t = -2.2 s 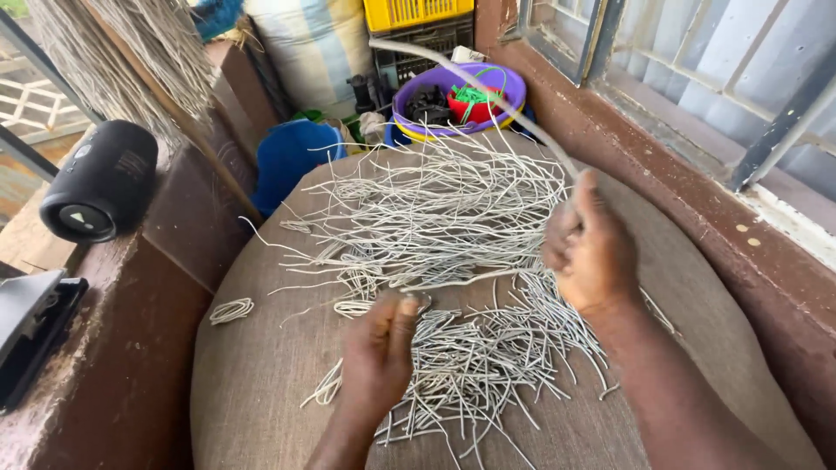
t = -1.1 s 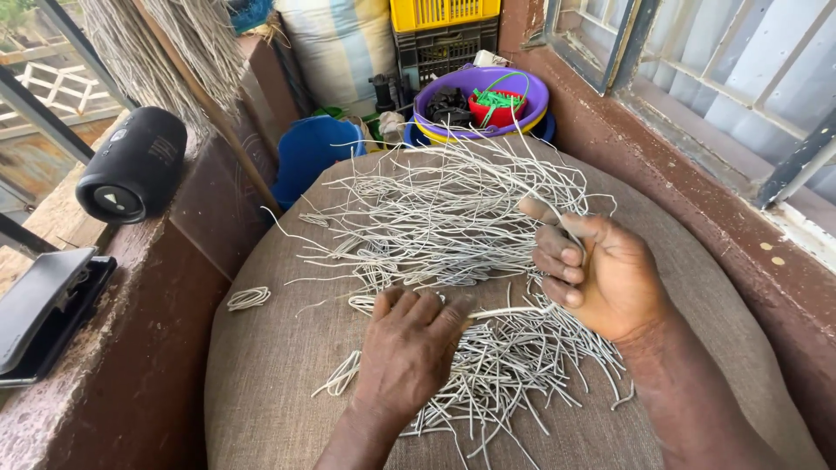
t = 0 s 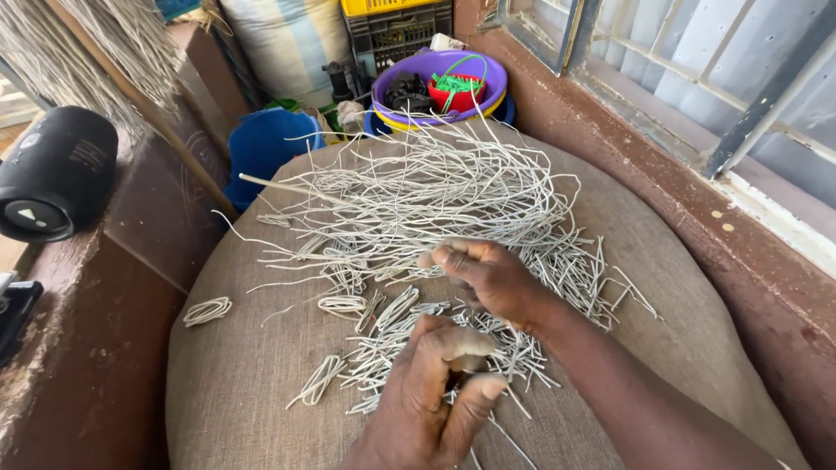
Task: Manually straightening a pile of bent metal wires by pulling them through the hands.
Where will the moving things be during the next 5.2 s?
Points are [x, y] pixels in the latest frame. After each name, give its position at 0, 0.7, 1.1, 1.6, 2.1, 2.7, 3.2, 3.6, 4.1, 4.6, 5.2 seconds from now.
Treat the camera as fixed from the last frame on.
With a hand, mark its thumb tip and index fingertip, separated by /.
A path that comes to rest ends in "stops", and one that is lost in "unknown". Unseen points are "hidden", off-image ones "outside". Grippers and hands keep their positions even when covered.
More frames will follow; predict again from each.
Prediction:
long thin grey metal wire: [438, 245] [532, 167] [534, 180] [484, 219] [476, 230] [481, 231] [520, 203] [475, 231] [541, 188] [508, 213] [571, 193]
left hand: [503, 390]/[501, 356] [480, 346]/[469, 355] [463, 334]/[447, 354] [453, 339]/[445, 353] [450, 342]/[446, 351] [436, 344]/[434, 352] [434, 336]/[427, 351] [422, 326]/[408, 348] [418, 329]/[410, 341] [476, 341]/[469, 305] [523, 387]/[512, 378]
right hand: [436, 255]/[416, 267] [537, 181]/[521, 175] [525, 192]/[514, 179] [483, 219]/[465, 218] [487, 230]/[465, 227] [491, 220]/[471, 217] [523, 202]/[499, 200] [499, 244]/[482, 213] [544, 201]/[522, 175] [508, 218]/[498, 184] [570, 187]/[542, 185]

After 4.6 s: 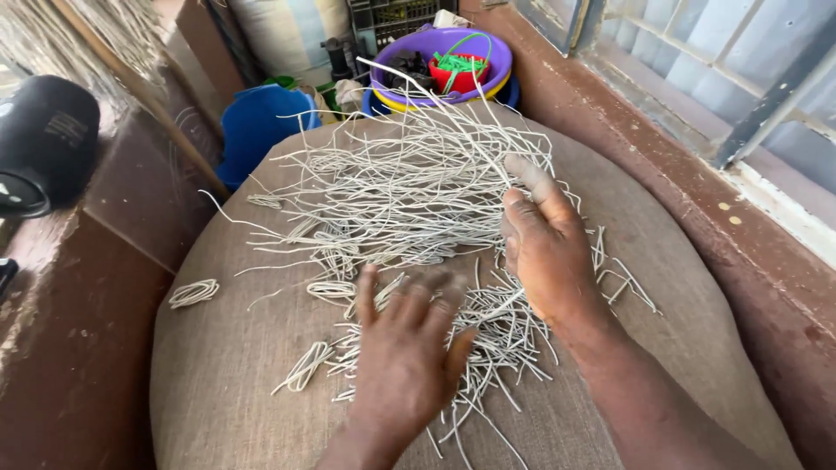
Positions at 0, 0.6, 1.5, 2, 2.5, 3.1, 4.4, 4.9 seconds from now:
long thin grey metal wire: [512, 189] [580, 170] [523, 218] [395, 321] [518, 221] [527, 223] [477, 248] [367, 315]
left hand: [473, 321]/[467, 283] [519, 368]/[508, 359] [344, 291]/[370, 287] [225, 280]/[248, 271] [322, 283]/[347, 289] [353, 285]/[353, 306] [293, 283]/[314, 307] [204, 275]/[228, 272]
right hand: [512, 195]/[503, 159] [579, 163]/[549, 161] [529, 207]/[566, 219] [407, 317]/[439, 333] [520, 217]/[552, 242] [533, 216]/[548, 215] [485, 251]/[490, 258] [385, 301]/[393, 325]

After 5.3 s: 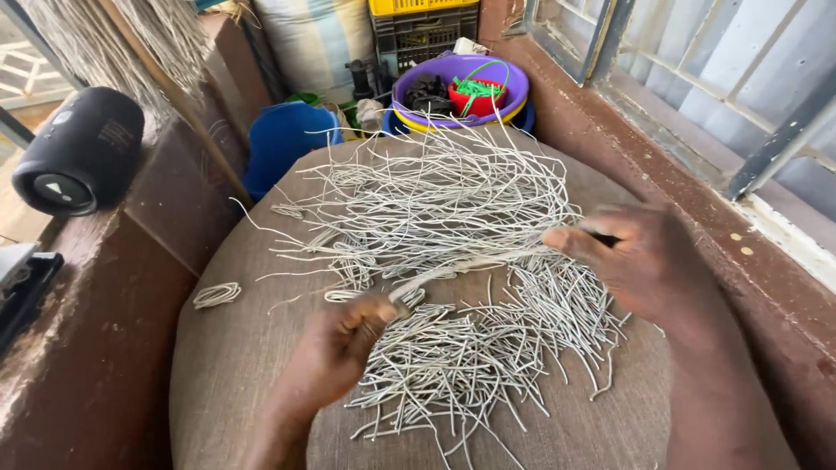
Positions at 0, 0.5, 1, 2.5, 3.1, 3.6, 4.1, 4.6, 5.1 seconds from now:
long thin grey metal wire: [542, 248] [475, 258] [421, 307] [500, 271] [459, 279] [468, 293] [411, 309] [447, 298] [506, 279]
left hand: [389, 313]/[410, 319] [320, 277]/[347, 282] [281, 274]/[303, 297] [402, 302]/[392, 266] [371, 292]/[383, 290] [386, 305]/[411, 292] [326, 281]/[354, 268] [357, 287]/[379, 271] [425, 315]/[407, 273]
right hand: [549, 242]/[566, 258] [480, 263]/[498, 284] [444, 307]/[437, 324] [506, 267]/[516, 268] [467, 285]/[482, 303] [468, 298]/[482, 295] [420, 308]/[456, 343] [456, 293]/[455, 305] [494, 285]/[537, 295]

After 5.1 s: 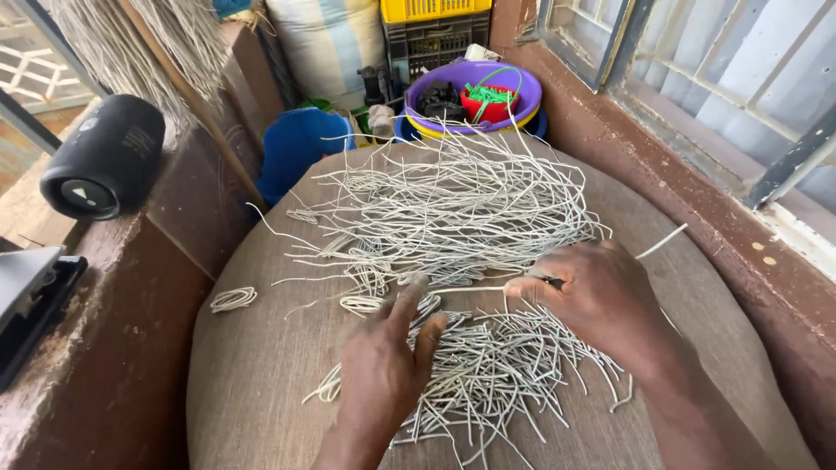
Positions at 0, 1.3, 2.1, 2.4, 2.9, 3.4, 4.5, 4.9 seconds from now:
long thin grey metal wire: [522, 286] [507, 302] [495, 290] [451, 301] [471, 285] [503, 276] [412, 328] [473, 291]
left hand: [442, 321]/[423, 279] [428, 323]/[434, 320] [411, 316]/[423, 302] [391, 310]/[409, 291] [399, 303]/[403, 333] [436, 322]/[426, 317] [371, 301]/[400, 304] [419, 314]/[432, 308]
right hand: [510, 292]/[553, 301] [511, 287]/[562, 315] [507, 292]/[545, 320] [472, 302]/[469, 312] [483, 283]/[510, 313] [516, 277]/[517, 283] [428, 336]/[437, 389] [491, 285]/[489, 310]

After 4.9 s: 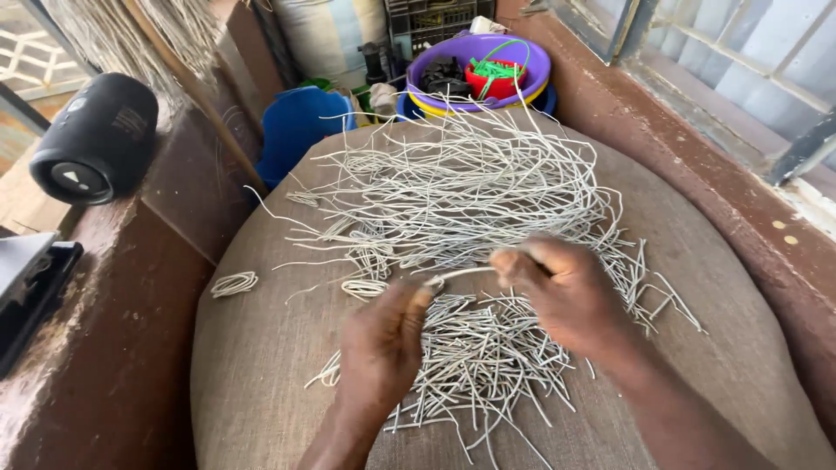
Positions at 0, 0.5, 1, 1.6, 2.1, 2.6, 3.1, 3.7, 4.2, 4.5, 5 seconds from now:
long thin grey metal wire: [477, 270] [480, 288] [472, 276] [447, 290] [453, 303] [441, 295] [436, 286] [466, 304] hidden hidden hidden
left hand: [420, 294]/[434, 289] [423, 310]/[431, 337] [432, 298]/[411, 302] [437, 299]/[440, 307] [436, 303]/[444, 308] [430, 301]/[446, 301] [430, 294]/[444, 302] [462, 327]/[459, 318] [466, 332]/[465, 335] stops
right hand: [495, 265]/[494, 290] [494, 268]/[500, 293] [503, 276]/[483, 286] [462, 297]/[456, 297] [469, 308]/[469, 313] [452, 308]/[451, 309] [450, 298]/[443, 298] [474, 303]/[473, 303] [590, 231]/[579, 197] [578, 226]/[561, 227] [601, 209]/[589, 200]

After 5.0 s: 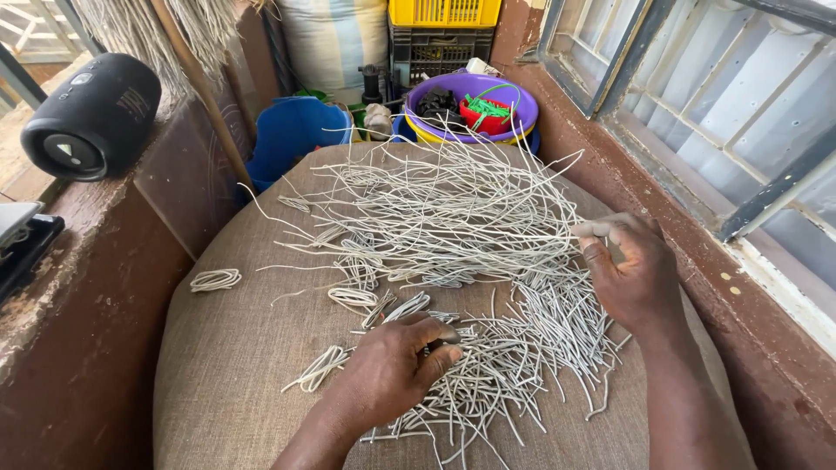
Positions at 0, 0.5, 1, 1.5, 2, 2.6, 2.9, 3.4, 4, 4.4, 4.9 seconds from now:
long kinked grey metal wire: [564, 236] [584, 230] [605, 225] [702, 188] [723, 254] [524, 34] [511, 31] [579, 167] [608, 244] [655, 326] [681, 275]
left hand: [458, 347]/[452, 348] [460, 349]/[453, 349] [461, 348]/[450, 355] [455, 335]/[451, 336] [420, 301]/[421, 288] [385, 284]/[408, 288] [382, 282]/[403, 297] [401, 287]/[415, 275] [407, 294]/[404, 263] [430, 301]/[399, 302] [456, 324]/[401, 333]
right hand: [586, 241]/[577, 232] [598, 238]/[603, 233] [617, 223]/[635, 225] [726, 173]/[732, 177] [789, 241]/[777, 208] [634, 227]/[627, 218] [688, 210]/[685, 201] [523, 246]/[526, 237] [586, 244]/[607, 222] [585, 342]/[631, 337] [632, 302]/[662, 280]

